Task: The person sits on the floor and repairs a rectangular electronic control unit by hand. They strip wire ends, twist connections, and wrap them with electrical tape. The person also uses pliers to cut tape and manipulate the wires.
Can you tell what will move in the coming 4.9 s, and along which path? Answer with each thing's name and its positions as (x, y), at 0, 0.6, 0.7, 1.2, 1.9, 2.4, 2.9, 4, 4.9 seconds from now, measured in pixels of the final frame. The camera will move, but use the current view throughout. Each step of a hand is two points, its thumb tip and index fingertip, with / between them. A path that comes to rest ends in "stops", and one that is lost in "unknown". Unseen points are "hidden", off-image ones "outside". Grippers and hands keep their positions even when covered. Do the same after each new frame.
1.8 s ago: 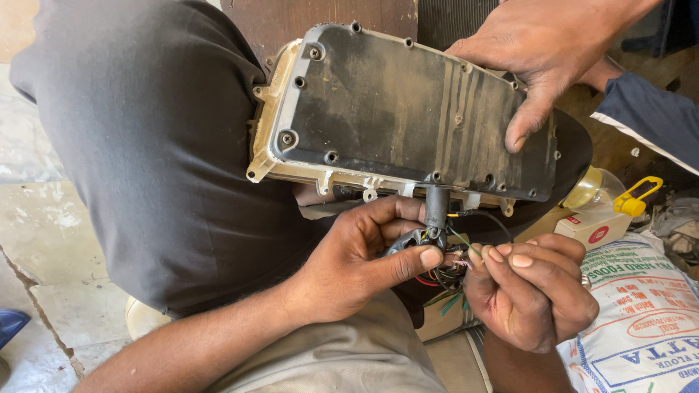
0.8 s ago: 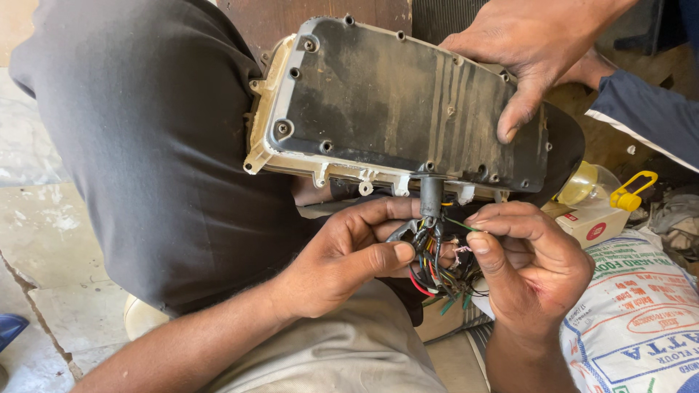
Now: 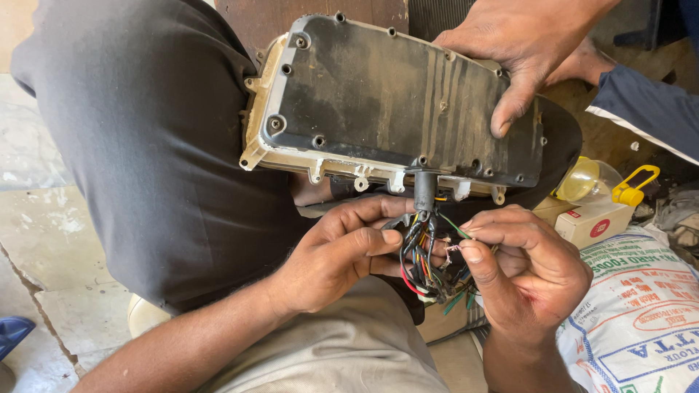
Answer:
left hand: (393, 232)/(426, 211) (418, 257)/(430, 215) (425, 260)/(432, 215) (422, 262)/(431, 215) (430, 246)/(432, 216) (409, 260)/(431, 208) (433, 259)/(434, 213) (397, 265)/(422, 247) (410, 360)/(430, 278)
right hand: (467, 245)/(477, 238) (446, 272)/(474, 219) (425, 281)/(462, 221) (465, 245)/(477, 227) (447, 250)/(455, 234) (465, 240)/(467, 226) (465, 241)/(464, 227) (439, 285)/(484, 241) (453, 305)/(470, 258)

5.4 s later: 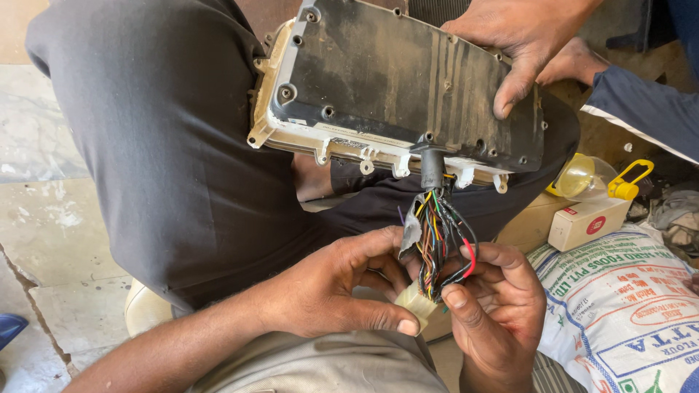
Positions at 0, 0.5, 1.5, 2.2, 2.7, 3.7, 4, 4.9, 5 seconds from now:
multicolored wire harness with white connector: (438, 241) (436, 239) (433, 237) (430, 239) (422, 239) (422, 238) (419, 235) (430, 247) (431, 247)
left hand: (409, 334)/(435, 264) (414, 326)/(427, 257) (404, 302)/(420, 269) (402, 291)/(415, 272) (394, 288)/(410, 266) (430, 303)/(438, 244) (417, 261)/(430, 256) (413, 325)/(435, 277) (414, 328)/(436, 278)
right hand: (454, 290)/(469, 253) (447, 275)/(472, 247) (447, 278)/(475, 258) (426, 288)/(463, 266) (406, 290)/(440, 269) (444, 234)/(463, 235) (441, 233)/(457, 236) (452, 236)/(445, 227) (450, 236)/(445, 226)

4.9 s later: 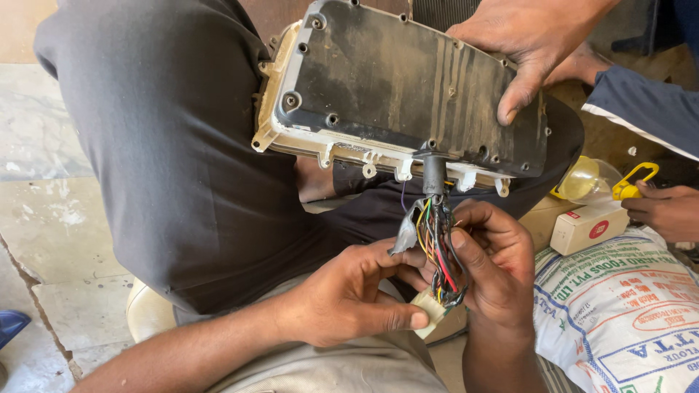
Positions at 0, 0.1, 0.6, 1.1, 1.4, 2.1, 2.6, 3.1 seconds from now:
multicolored wire harness with white connector: (438, 247) (439, 247) (439, 245) (425, 239) (430, 247) (417, 256) (442, 260) (450, 270)
left hand: (420, 325)/(443, 277) (421, 328)/(443, 278) (420, 326)/(440, 279) (424, 320)/(418, 239) (448, 299)/(414, 209) (402, 253)/(415, 223) (414, 285)/(408, 218) (369, 261)/(363, 236)
right hand: (461, 236)/(453, 226) (458, 236)/(453, 226) (456, 232)/(445, 220) (452, 238)/(449, 224) (452, 257)/(447, 247) (446, 261)/(438, 252) (514, 269)/(521, 259) (486, 271)/(491, 268)

